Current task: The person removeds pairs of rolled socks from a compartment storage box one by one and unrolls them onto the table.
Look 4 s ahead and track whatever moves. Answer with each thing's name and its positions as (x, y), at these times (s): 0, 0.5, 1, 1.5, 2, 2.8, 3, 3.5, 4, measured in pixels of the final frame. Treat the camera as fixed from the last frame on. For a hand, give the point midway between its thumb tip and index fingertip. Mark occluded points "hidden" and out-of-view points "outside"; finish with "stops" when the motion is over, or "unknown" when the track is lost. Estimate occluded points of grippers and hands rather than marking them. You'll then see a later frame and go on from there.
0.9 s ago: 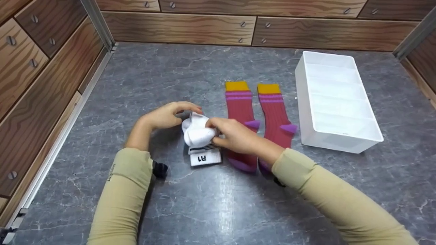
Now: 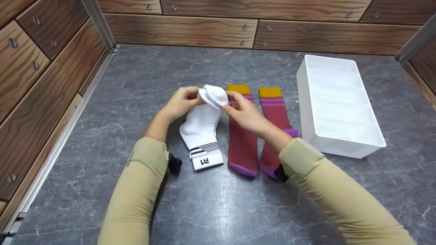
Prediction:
white ankle sock with black stripes: (203, 125) (202, 123) (201, 123) (200, 124) (199, 123) (186, 132) (185, 135) (183, 137) (182, 137)
white ankle sock with black stripes: hidden hidden hidden hidden hidden (171, 142) (174, 148) (177, 153) (181, 152)
left hand: (214, 104) (212, 102) (209, 96) (221, 111) (213, 108) (176, 120) (170, 128) (178, 128) (179, 135)
right hand: (229, 104) (242, 107) (229, 132) (214, 161) (217, 160) (223, 147) (225, 141) (224, 139) (222, 135)

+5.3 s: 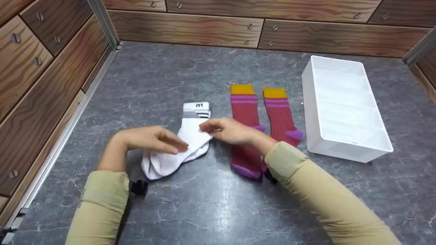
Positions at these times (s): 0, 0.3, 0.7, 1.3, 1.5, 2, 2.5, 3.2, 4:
white ankle sock with black stripes: (187, 141) (185, 134) (181, 130) (175, 127) (175, 127) (174, 127) (183, 125) (204, 143) (201, 136)
white ankle sock with black stripes: (194, 154) (193, 145) (191, 140) (186, 137) (186, 137) (186, 137) (186, 137) (186, 137) (170, 128)
left hand: (190, 153) (189, 148) (182, 141) (174, 132) (165, 131) (161, 133) (170, 129) (192, 137) (181, 133)
right hand: (213, 135) (210, 127) (206, 122) (203, 119) (207, 114) (206, 120) (215, 111) (232, 135) (220, 129)

